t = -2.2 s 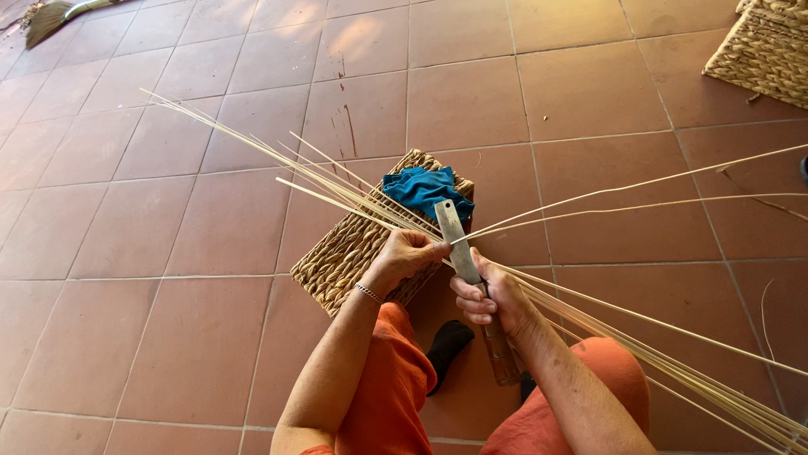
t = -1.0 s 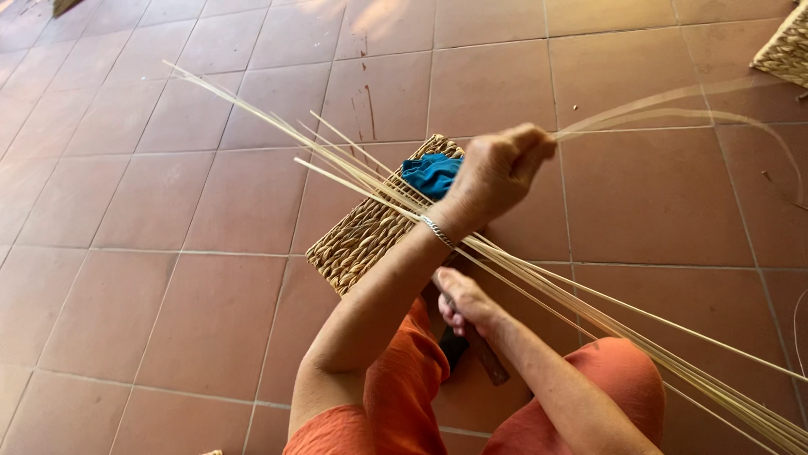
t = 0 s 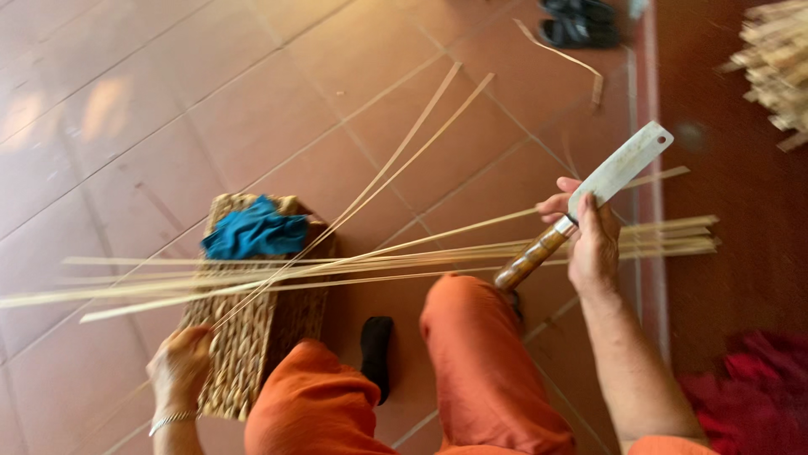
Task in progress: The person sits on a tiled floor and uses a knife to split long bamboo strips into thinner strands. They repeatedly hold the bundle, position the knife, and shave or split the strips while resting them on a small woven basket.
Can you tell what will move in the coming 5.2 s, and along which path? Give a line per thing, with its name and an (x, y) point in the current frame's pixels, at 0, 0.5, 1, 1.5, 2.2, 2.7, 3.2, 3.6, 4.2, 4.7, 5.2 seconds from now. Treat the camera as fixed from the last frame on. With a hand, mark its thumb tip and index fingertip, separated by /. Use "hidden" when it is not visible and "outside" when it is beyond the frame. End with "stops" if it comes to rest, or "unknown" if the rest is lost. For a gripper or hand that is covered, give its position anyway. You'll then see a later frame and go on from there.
wooden-handled knife: (581, 211) (711, 300) (626, 305) (594, 307) (502, 196) (389, 213) (411, 205) (424, 194) (405, 219) (390, 208) (388, 230)
bamboo strip: (290, 265) (310, 251) (292, 266) (260, 266) (217, 313) (226, 290) (250, 281) (275, 230) (254, 306) (247, 333) (288, 286)
thin bamboo strand: (297, 263) (316, 251) (288, 259) (269, 270) (218, 317) (220, 299) (247, 264) (232, 268) (200, 303) stops
left hand: (212, 320)/(216, 322) (237, 323)/(233, 325) (234, 325)/(229, 322) (174, 362)/(168, 357) outside (234, 271)/(238, 265) (313, 222)/(314, 217) (271, 231)/(275, 231) (284, 294)/(278, 283) (302, 256)/(299, 253) (312, 259)/(315, 254)
right hand: (591, 196)/(568, 182) (705, 283)/(709, 277) (610, 283)/(610, 282) (582, 275)/(586, 281) (518, 163)/(483, 167) (383, 175)/(363, 193) (407, 168)/(389, 179) (424, 153)/(401, 158) (398, 192)/(367, 194) (385, 184)/(356, 181) (372, 212)/(355, 191)

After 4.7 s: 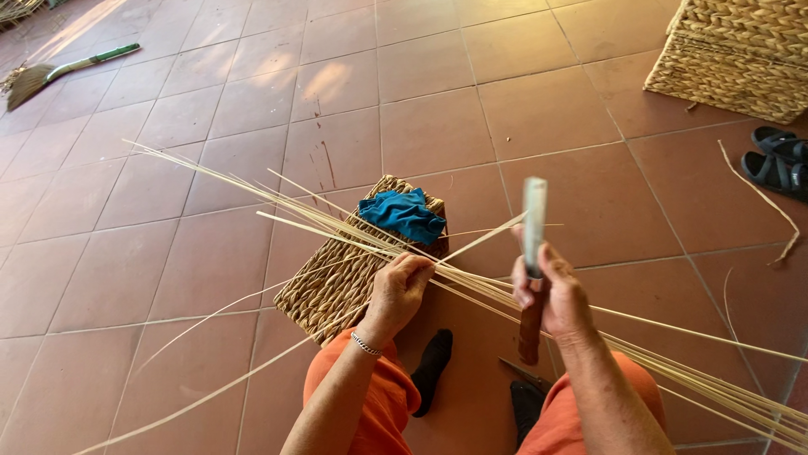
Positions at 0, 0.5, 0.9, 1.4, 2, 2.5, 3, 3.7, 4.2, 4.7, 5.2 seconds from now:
wooden-handled knife: (533, 272) (518, 289) (493, 301) (490, 290) (533, 270) (495, 290) (534, 272) (482, 297) (474, 304) (477, 291) (479, 288)
bamboo strip: (366, 306) (410, 287) (431, 270) (425, 272) (406, 279) (390, 293) (375, 295) (407, 286) (425, 272) (435, 261) (431, 264)
left hand: (435, 270)/(434, 266) (439, 276)/(442, 274) (430, 273)/(431, 269) (425, 277)/(425, 272) (401, 283)/(404, 282) (421, 284)/(425, 284) (400, 285)/(404, 287) (422, 278)/(429, 272) (410, 284)/(413, 278) (396, 284)/(399, 276) (398, 287)/(402, 278)
right hand: (542, 249)/(513, 233) (513, 266)/(506, 241) (484, 273)/(470, 249) (476, 260)/(468, 250) (523, 241)/(518, 236) (477, 266)/(471, 259) (524, 248)/(517, 244) (471, 266)/(460, 252) (464, 277)/(453, 255) (463, 264)/(454, 253) (464, 262)/(457, 251)

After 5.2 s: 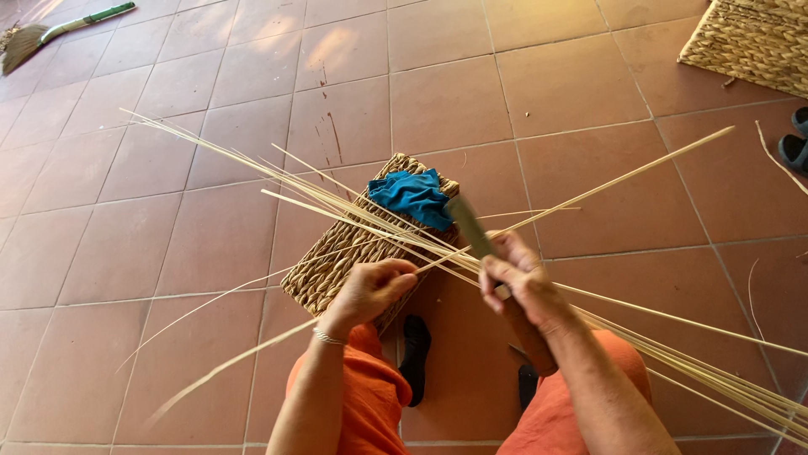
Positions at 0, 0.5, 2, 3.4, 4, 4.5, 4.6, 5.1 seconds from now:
wooden-handled knife: (500, 287) (500, 290) (532, 274) (520, 295) (526, 280) (491, 300) (485, 306) (481, 314)
bamboo strip: (448, 258) (419, 276) (349, 309) (334, 329) (284, 325) (272, 324) (271, 324) (271, 317)
left hand: (412, 281)/(416, 271) (420, 286)/(426, 275) (413, 286)/(420, 278) (414, 281)/(422, 277) (432, 260)/(433, 255) (437, 267)/(440, 264) stops
right hand: (485, 259)/(477, 246) (486, 262)/(480, 253) (530, 238)/(515, 230) (501, 268)/(491, 224) (519, 243)/(509, 213) (490, 267)/(463, 249) (485, 279)/(457, 255) (488, 281)/(451, 269)

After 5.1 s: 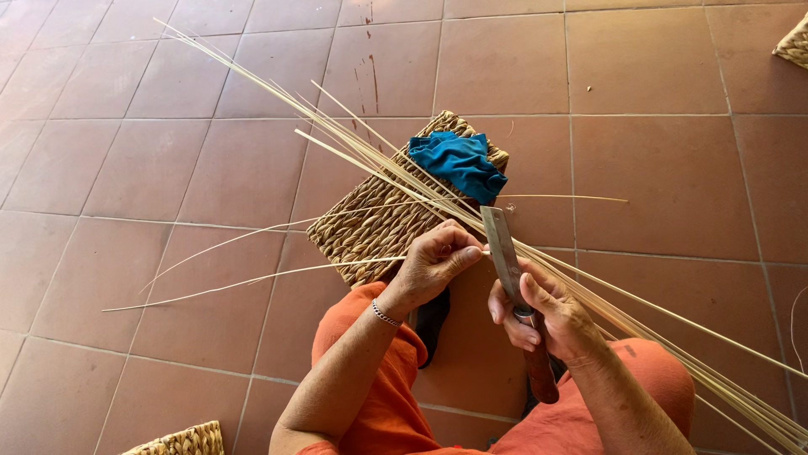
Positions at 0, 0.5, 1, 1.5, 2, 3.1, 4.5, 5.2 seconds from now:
left hand: (477, 254)/(479, 251) (477, 255)/(478, 254) (477, 257)/(479, 257) (478, 259)/(476, 258) (477, 257)/(482, 259) (476, 248)/(480, 256) (477, 259)/(484, 261) (486, 272)/(486, 261)

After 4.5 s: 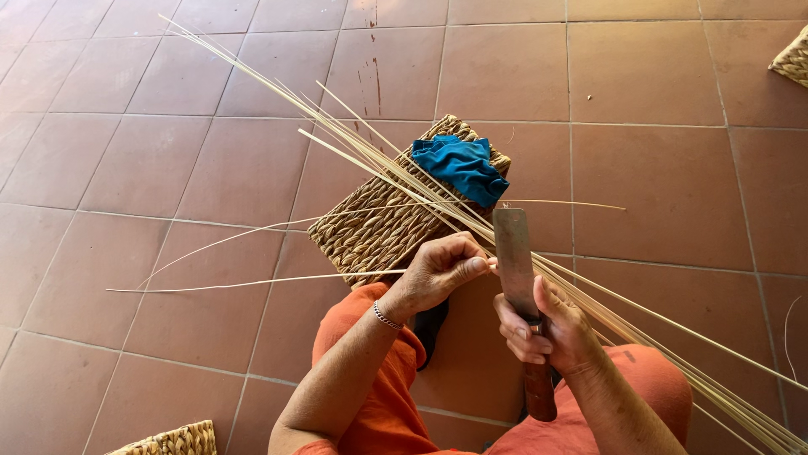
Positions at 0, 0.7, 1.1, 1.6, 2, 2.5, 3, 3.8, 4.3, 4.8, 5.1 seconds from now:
bamboo strip: (303, 278) (303, 278) (300, 277) (306, 299) (309, 285) (309, 284) (309, 282) (307, 281) (305, 291) (310, 275) (312, 286)
left hand: (481, 264)/(487, 265) (489, 277)/(490, 265) (484, 268)/(487, 265) (468, 258)/(474, 255) (481, 273)/(485, 269) stops
right hand: (547, 273)/(493, 263) (549, 269)/(495, 245) (531, 271)/(482, 264) (547, 264)/(499, 260) (540, 280)/(498, 264) (538, 287)/(497, 272) (536, 288)/(495, 270) (533, 284)/(497, 269) (527, 276)/(498, 269) (538, 271)/(486, 262) (539, 267)/(486, 260)

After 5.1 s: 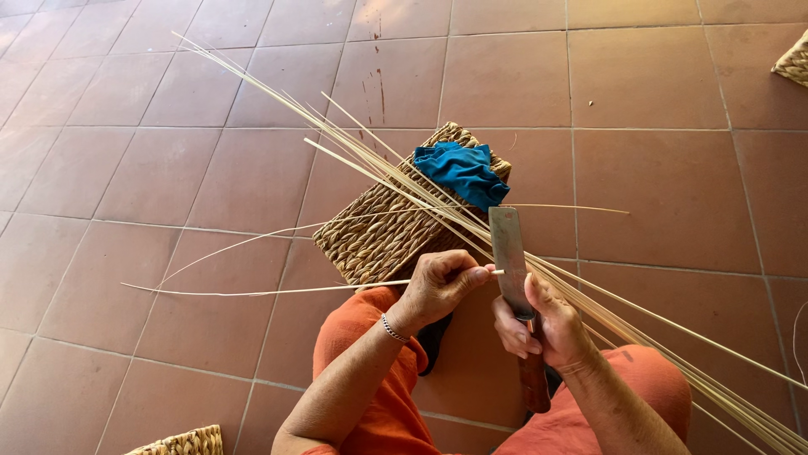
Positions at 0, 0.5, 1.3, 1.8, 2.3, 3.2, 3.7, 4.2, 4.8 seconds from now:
wooden-handled knife: (520, 311) (514, 306) (514, 308) (531, 302) (520, 304) (537, 300) (520, 321) (558, 303) (572, 281)
bamboo strip: (316, 289) (317, 303) (321, 309) (333, 302) (341, 310) (384, 289) (428, 299) (419, 317) (463, 275)
left hand: (487, 273)/(481, 276) (489, 272)/(485, 276) (485, 277)/(486, 277) (483, 273)/(482, 278) (486, 272)/(488, 275) (481, 268)/(479, 274) (538, 284)/(539, 264) (533, 253)/(531, 250) (360, 226)/(371, 229)
right hand: (539, 271)/(487, 265) (529, 271)/(489, 271) (529, 274)/(490, 273) (546, 266)/(495, 264) (535, 269)/(499, 275) (552, 263)/(508, 261) (520, 283)/(506, 296) (563, 265)/(536, 274) (579, 239)/(547, 243)

